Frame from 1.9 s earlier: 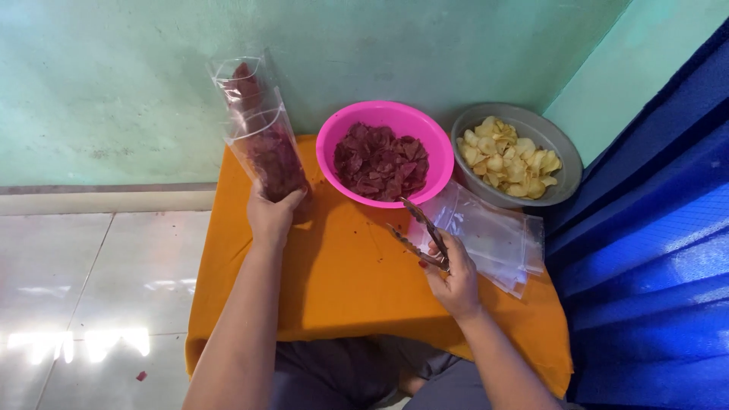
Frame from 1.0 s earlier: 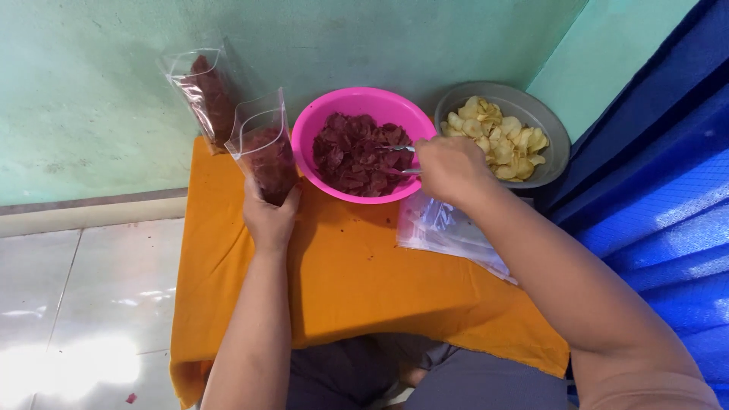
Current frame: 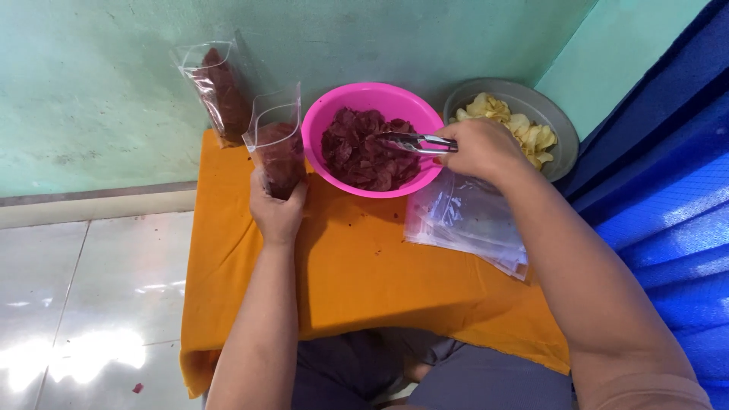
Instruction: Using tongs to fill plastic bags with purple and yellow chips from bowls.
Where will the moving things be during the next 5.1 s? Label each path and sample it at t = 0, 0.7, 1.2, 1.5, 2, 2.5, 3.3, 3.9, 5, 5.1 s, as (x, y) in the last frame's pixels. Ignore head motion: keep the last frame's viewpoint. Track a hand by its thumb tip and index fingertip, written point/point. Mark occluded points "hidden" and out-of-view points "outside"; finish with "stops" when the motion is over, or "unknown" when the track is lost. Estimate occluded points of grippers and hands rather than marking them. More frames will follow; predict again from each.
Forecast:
clear plastic bag of purple chips: (278, 148) (282, 154) (275, 151) (277, 153) (276, 153) (281, 156) (259, 147) (274, 176) (265, 195) (266, 192)
metal tongs: (417, 143) (341, 99) (386, 119) (387, 134) (345, 108) (351, 105) (393, 164) (415, 173) stops
purple chip: (384, 140) (291, 100) (287, 99) (287, 99) (288, 103) hidden hidden hidden hidden hidden
left hand: (306, 178)/(283, 172) (301, 186)/(282, 168) (304, 181)/(278, 171) (303, 183)/(278, 173) (305, 182)/(280, 173) (310, 185)/(277, 170) (281, 174)/(274, 163) (305, 229)/(291, 201) (296, 211)/(279, 197) (294, 207)/(279, 199)
right hand: (447, 161)/(440, 145) (395, 109)/(371, 70) (414, 151)/(414, 108) (417, 161)/(416, 125) (388, 115)/(373, 93) (395, 125)/(386, 87) (406, 180)/(414, 158) (296, 241)/(302, 206) (299, 238)/(296, 202) (300, 238)/(297, 201)

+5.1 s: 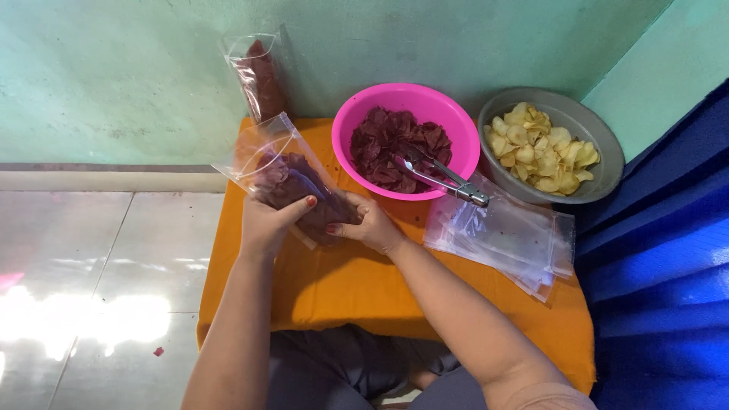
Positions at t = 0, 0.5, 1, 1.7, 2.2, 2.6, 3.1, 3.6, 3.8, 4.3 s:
clear plastic bag of purple chips: (292, 184) (292, 185) (304, 173) (302, 171) (317, 185) (309, 185) (311, 184) (306, 179) (313, 180) (304, 187)
left hand: (318, 202)/(303, 192) (321, 206)/(305, 186) (302, 196)/(281, 157) (313, 208)/(302, 184) (293, 201)/(299, 184) (269, 196)/(283, 200) (264, 202)/(288, 183) (328, 205)/(303, 198) (333, 207)/(305, 198) (331, 220)/(312, 196)
right hand: (321, 233)/(322, 196) (321, 238)/(324, 201) (321, 228)/(331, 190) (324, 227)/(331, 193) (348, 204)/(340, 209) (338, 216)/(333, 219) (350, 206)/(342, 213) (347, 211)/(341, 212) (346, 212)/(339, 209) (348, 207)/(341, 204)

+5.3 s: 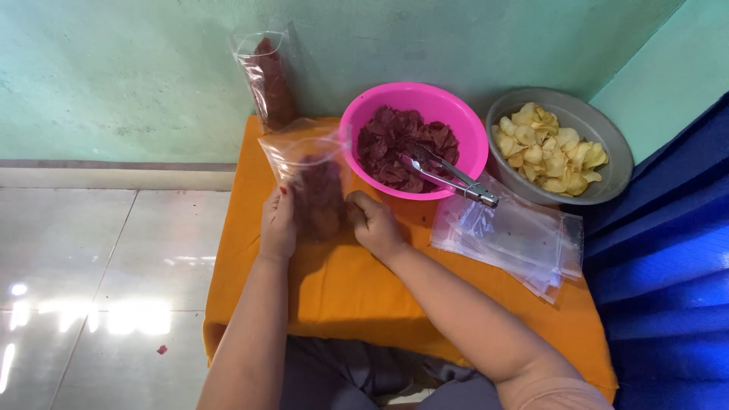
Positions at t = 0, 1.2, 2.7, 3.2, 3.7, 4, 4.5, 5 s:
clear plastic bag of purple chips: (311, 182) (327, 174) (302, 84) (313, 88) (308, 85) stops
left hand: (275, 183)/(303, 203) (305, 197)/(310, 178) (306, 138)/(299, 135) (297, 132)/(296, 131) (298, 131)/(297, 129) (302, 129)/(290, 129) (313, 138)/(300, 123) (307, 137)/(298, 124)

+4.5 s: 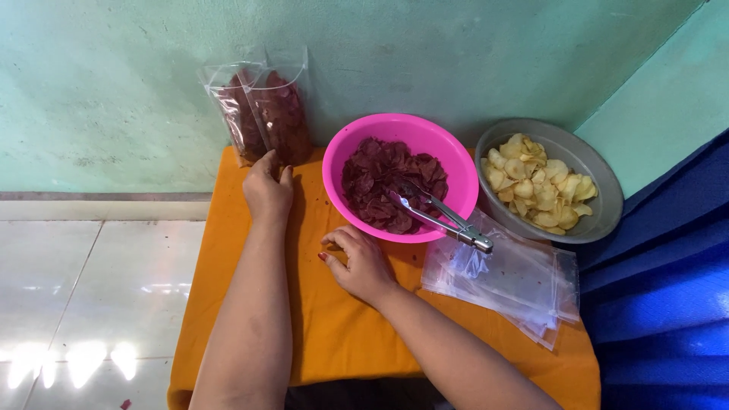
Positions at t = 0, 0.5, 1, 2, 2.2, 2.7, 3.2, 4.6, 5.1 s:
empty clear zip bag: hidden hidden hidden (492, 275) (492, 275) (485, 265) (510, 278) (325, 244) (324, 250)
left hand: (290, 172)/(275, 156) (283, 171)/(273, 158) (178, 149)/(189, 165) (291, 234)/(286, 239) (291, 234)/(287, 240) (293, 234)/(286, 242) (287, 241)/(286, 243) (255, 211)/(262, 213) (347, 312)/(371, 235)
right hand: (328, 259)/(323, 247) (323, 260)/(322, 253) (317, 259)/(309, 261) (461, 312)/(476, 272) (453, 329)/(453, 305) (542, 300)/(562, 284) (590, 331)/(602, 332) (381, 284)/(370, 279) (376, 293)/(373, 290)

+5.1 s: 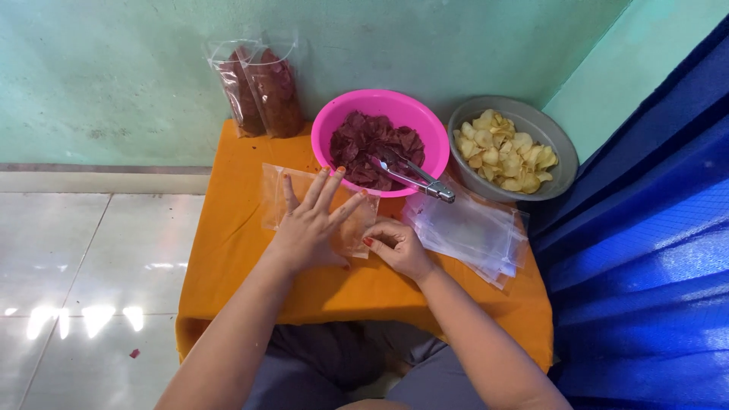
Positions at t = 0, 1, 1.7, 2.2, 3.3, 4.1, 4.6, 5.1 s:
empty clear zip bag: (319, 208) (285, 208) (299, 206) (303, 201) (311, 205) (313, 203) (319, 196) (325, 193)
left hand: (339, 263)/(360, 193) (225, 190)/(241, 171) (241, 193)/(257, 163) (327, 228)/(306, 165) (341, 231)/(341, 183) (287, 186)/(268, 159) (246, 176)/(248, 157) (284, 174)/(272, 156)
right hand: (364, 243)/(361, 241) (353, 247)/(347, 233) (346, 259)/(339, 220) (342, 260)/(336, 218) (341, 257)/(338, 228) (355, 239)/(338, 235) (361, 234)/(350, 228) (360, 230)/(351, 225)

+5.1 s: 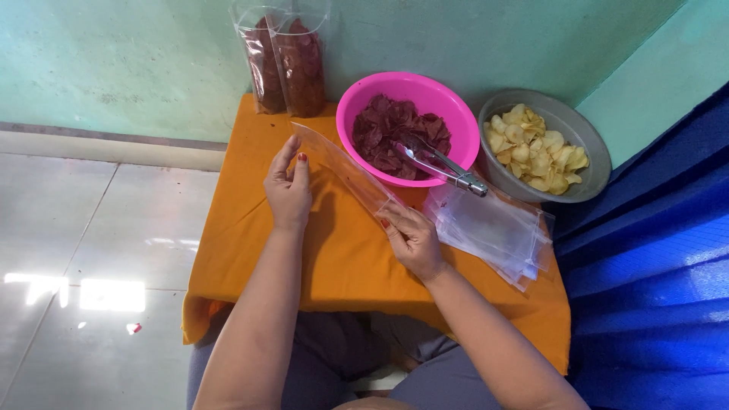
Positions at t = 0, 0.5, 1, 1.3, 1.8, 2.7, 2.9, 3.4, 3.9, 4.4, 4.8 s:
left hand: (306, 155)/(294, 136) (289, 153)/(293, 157) (284, 157)/(291, 161) (280, 153)/(285, 149) (277, 152)/(286, 162) (285, 175)/(292, 172) (286, 176)/(291, 172) (289, 174)/(296, 173) (283, 172)/(290, 175) (292, 153)/(289, 148) (296, 156)/(295, 156)
right hand: (383, 220)/(375, 215) (388, 214)/(379, 213) (389, 216)/(383, 217) (389, 219)/(383, 220) (385, 218)/(381, 222) (398, 208)/(389, 215) (401, 206)/(392, 213) (404, 204)/(395, 212) (403, 206)/(393, 212) (399, 210)/(392, 217) (395, 211)/(388, 219)

